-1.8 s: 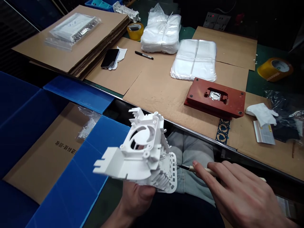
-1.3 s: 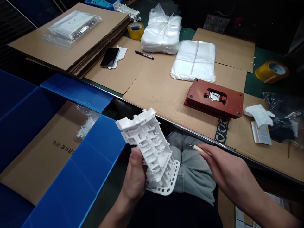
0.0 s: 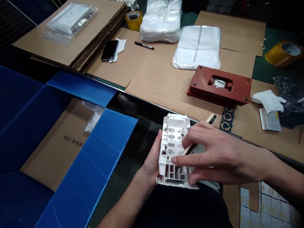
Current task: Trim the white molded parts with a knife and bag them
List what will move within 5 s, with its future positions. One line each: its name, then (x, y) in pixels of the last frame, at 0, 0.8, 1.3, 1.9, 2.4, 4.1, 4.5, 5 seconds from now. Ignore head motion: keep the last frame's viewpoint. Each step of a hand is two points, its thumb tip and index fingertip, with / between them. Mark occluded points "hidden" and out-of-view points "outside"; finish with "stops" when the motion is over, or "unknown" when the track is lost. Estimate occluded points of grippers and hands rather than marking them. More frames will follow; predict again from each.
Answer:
white molded plastic frame with fan opening: (175, 152) (176, 155) (177, 154) (169, 152) (178, 160) (177, 165) (164, 143) (140, 135)
cream-handled utility knife: (199, 134) (189, 144) (191, 143) (231, 129) (215, 150) (208, 147) (200, 130) (201, 151)
left hand: (163, 131)/(186, 134) (167, 132)/(191, 138) (167, 133)/(190, 136) (155, 125)/(196, 143) (164, 162)/(174, 152) (170, 171)/(175, 158) (168, 144)/(162, 130) (157, 135)/(133, 117)
right hand: (192, 178)/(173, 167) (189, 202)/(169, 183) (190, 202)/(173, 182) (216, 122)/(213, 129) (195, 156)/(186, 144) (193, 156)/(184, 152) (195, 128)/(193, 124) (192, 152)/(188, 136)

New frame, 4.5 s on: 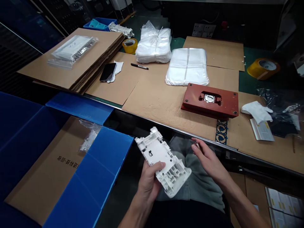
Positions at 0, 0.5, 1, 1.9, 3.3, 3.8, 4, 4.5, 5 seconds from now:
white molded plastic frame with fan opening: (161, 161) (136, 159) (132, 161) (130, 160) (171, 198) (172, 198) (172, 197) (174, 191) (170, 180)
cream-handled utility knife: (197, 144) (197, 171) (192, 171) (188, 172) (209, 139) (211, 140) (212, 140) (199, 153) (216, 138)
left hand: (165, 163)/(159, 147) (153, 158)/(129, 140) (150, 159)/(131, 141) (150, 163)/(126, 142) (148, 160)/(188, 172) (148, 162)/(191, 183) (148, 162)/(191, 185) (155, 167)/(186, 180) (162, 180)/(185, 165)
right hand: (192, 143)/(190, 138) (188, 173)/(183, 155) (183, 178)/(182, 156) (176, 196)/(181, 159) (192, 175)/(178, 150) (192, 176)/(180, 152) (191, 176)/(182, 155) (189, 160)/(186, 157) (205, 138)/(205, 140)

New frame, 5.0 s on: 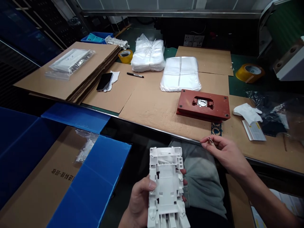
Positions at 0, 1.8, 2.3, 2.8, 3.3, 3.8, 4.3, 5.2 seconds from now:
white molded plastic frame with fan opening: (167, 187) (196, 168) (189, 172) (190, 174) (186, 189) (181, 189) (182, 191) (184, 195)
cream-handled utility knife: (210, 141) (268, 215) (272, 211) (260, 205) (242, 196) (236, 193) (238, 188) (224, 186)
aluminum heat sink with yellow strips: (260, 218) (260, 218) (260, 218) (250, 199) (236, 175) (228, 173) (219, 185) (204, 183)
left hand: (159, 187)/(182, 171) (204, 180)/(188, 148) (197, 191)/(184, 151) (199, 196)/(185, 152) (200, 206)/(184, 156) (197, 205)/(176, 157) unknown
right hand: (200, 142)/(201, 144) (256, 204)/(258, 206) (262, 205)/(264, 208) unknown

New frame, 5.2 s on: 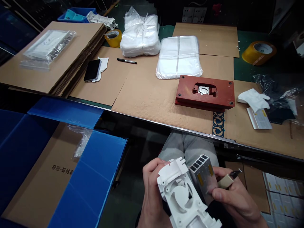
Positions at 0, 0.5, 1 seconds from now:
white molded plastic frame with fan opening: (183, 196) (174, 176) (174, 184)
cream-handled utility knife: (227, 181) (224, 182) (227, 187)
aluminum heat sink with yellow strips: (204, 179) (199, 178) (201, 189)
left hand: (195, 205)/(170, 167) (181, 190)/(169, 149) (179, 195)/(176, 156)
right hand: (215, 196)/(208, 185) (206, 193)/(204, 188) (197, 193)/(193, 181)

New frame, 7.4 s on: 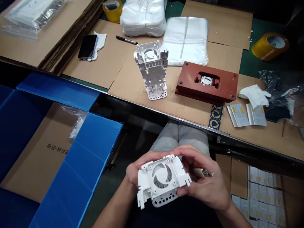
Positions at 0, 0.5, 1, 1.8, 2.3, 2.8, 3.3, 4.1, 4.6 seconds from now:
white molded plastic frame with fan opening: (162, 180) (161, 179) (159, 180) (161, 124) (150, 80) (154, 80) (159, 88) stops
cream-handled utility knife: (203, 173) (201, 173) (202, 175) (212, 121) (186, 78) (184, 74) (182, 86) (185, 86) (184, 85)
left hand: (156, 169)/(176, 154) (147, 173)/(172, 154) (152, 177)/(175, 156) (141, 131)/(150, 100) (158, 87)/(118, 55) (159, 85)/(130, 61) (158, 101)/(133, 76) (153, 100)/(153, 93) (153, 100)/(153, 95)
right hand: (174, 195)/(173, 157) (171, 194)/(174, 156) (171, 199)/(173, 158) (177, 123)/(177, 100) (160, 79)/(162, 60) (164, 76)/(164, 60) (168, 86)/(165, 74) (170, 85)/(165, 80) (169, 83)/(164, 82)

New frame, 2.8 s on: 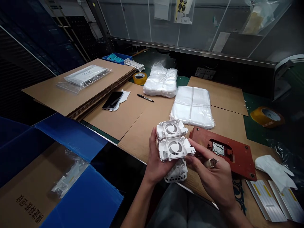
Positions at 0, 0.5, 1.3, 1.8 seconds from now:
cream-handled utility knife: (210, 163) (206, 169) (208, 165) (207, 164)
left hand: (180, 158)/(153, 129) (174, 167)/(154, 143) (169, 165)/(168, 157) (169, 164)/(169, 159)
right hand: (188, 156)/(188, 140) (189, 162)/(187, 150) (190, 159)/(185, 151) (190, 158)/(184, 153)

